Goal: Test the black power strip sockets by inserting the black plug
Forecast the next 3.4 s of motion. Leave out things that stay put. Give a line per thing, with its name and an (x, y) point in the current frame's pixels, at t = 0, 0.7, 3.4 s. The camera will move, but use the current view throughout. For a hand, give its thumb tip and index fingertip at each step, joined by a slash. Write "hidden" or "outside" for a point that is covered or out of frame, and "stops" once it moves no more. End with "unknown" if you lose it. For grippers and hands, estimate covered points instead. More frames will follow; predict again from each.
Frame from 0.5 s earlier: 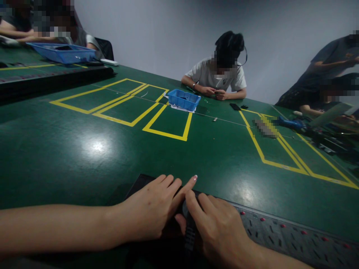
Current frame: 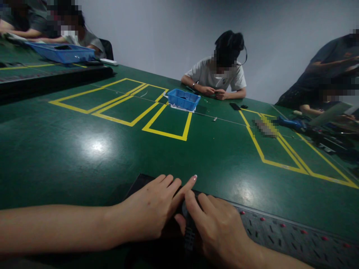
long black power strip: (264, 235) (264, 235) (215, 158)
black plug with cable: (187, 211) (188, 211) (318, 185)
left hand: (171, 212)/(196, 178) (173, 213)/(196, 179) (127, 122)/(120, 120)
right hand: (183, 215)/(185, 194) (183, 214)/(184, 193) (322, 179)/(323, 168)

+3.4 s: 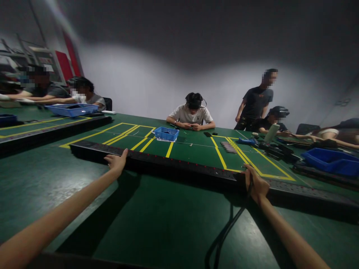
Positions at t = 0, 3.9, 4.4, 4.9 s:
long black power strip: (188, 171) (197, 155) stops
long black power strip: (56, 134) (56, 134) (77, 145) (115, 164)
black plug with cable: (248, 175) hidden hidden (202, 215)

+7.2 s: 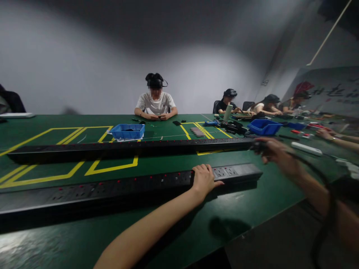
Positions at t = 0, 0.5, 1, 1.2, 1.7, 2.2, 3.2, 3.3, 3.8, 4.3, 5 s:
long black power strip: (135, 192) (137, 195) (135, 196) (135, 196) (128, 207) (124, 205) (130, 202) stops
black plug with cable: hidden (238, 168) (234, 173) (235, 174) (198, 177) (192, 178) stops
left hand: (224, 182)/(207, 166) (198, 190)/(187, 169) (193, 190)/(183, 173) (191, 191)/(181, 173) (139, 207)/(138, 185) (185, 202)/(183, 171) (192, 193)/(190, 170) stops

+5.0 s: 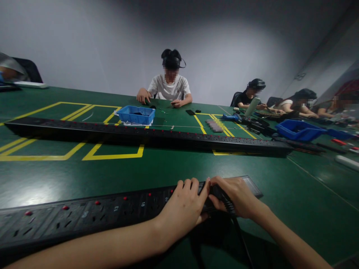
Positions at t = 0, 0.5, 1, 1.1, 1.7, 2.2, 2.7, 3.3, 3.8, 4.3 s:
long black power strip: (125, 211) (125, 211) (125, 211) (125, 211) (106, 217) (98, 217) (100, 215) stops
black plug with cable: (215, 192) (214, 192) (218, 190) (280, 172) (227, 179) (198, 189) (198, 190) (205, 192) (197, 196) (196, 198)
left hand: (208, 211)/(209, 179) (207, 210)/(209, 179) (207, 211)/(209, 179) (208, 212)/(210, 179) (191, 215)/(184, 178) (189, 215)/(182, 182) (189, 214)/(183, 181) (189, 214)/(183, 182) (190, 215)/(188, 178) (190, 216)/(192, 184)
right hand: (214, 194)/(211, 186) (214, 194)/(211, 186) (227, 188)/(225, 182) (282, 170)/(268, 170) (222, 171)/(226, 172) (190, 185)/(196, 185) (190, 185)/(196, 189) (196, 188)/(200, 191) (194, 194)/(197, 193) (193, 198)/(190, 191)

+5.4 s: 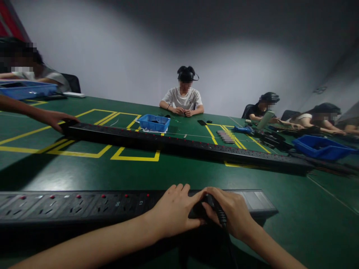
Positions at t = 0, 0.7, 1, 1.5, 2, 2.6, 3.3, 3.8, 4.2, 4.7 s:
long black power strip: (126, 207) (126, 207) (126, 207) (126, 207) (126, 207) (126, 207) (126, 207) (126, 207) (126, 207) (118, 208)
black plug with cable: (209, 202) (208, 204) (207, 204) (207, 203) (207, 204) (208, 203) (208, 203) (208, 203) (218, 200) (254, 176)
left hand: (203, 221)/(207, 189) (204, 221)/(204, 184) (204, 221)/(204, 185) (204, 219)/(205, 185) (204, 219)/(206, 186) (203, 219)/(206, 186) (203, 220)/(206, 187) (203, 218)/(206, 186) (204, 220)/(206, 186) (198, 224)/(192, 180)
right hand: (208, 203)/(205, 196) (208, 205)/(209, 193) (209, 205)/(209, 193) (209, 206)/(209, 192) (209, 207)/(209, 192) (208, 206)/(209, 193) (209, 204)/(209, 194) (209, 204)/(210, 195) (219, 198)/(219, 191) (260, 172)/(256, 169)

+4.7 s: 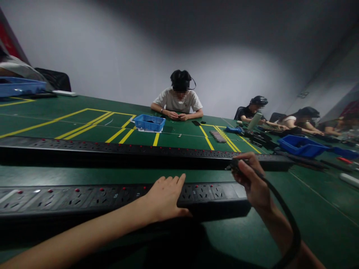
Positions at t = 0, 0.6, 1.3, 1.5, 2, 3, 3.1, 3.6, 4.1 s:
long black power strip: (115, 202) (109, 203) (145, 197) stops
black plug with cable: (237, 165) (190, 181) (183, 192) (181, 195) (192, 193) (207, 192) stops
left hand: (190, 211)/(185, 173) (176, 209)/(173, 179) (176, 208)/(174, 179) (175, 207)/(174, 179) (185, 206)/(181, 180) (205, 205)/(197, 178) stops
right hand: (241, 161)/(239, 160) (182, 181)/(186, 181) (180, 197)/(185, 191) (181, 197)/(183, 190) (191, 193)/(192, 189) (207, 192)/(207, 185) stops

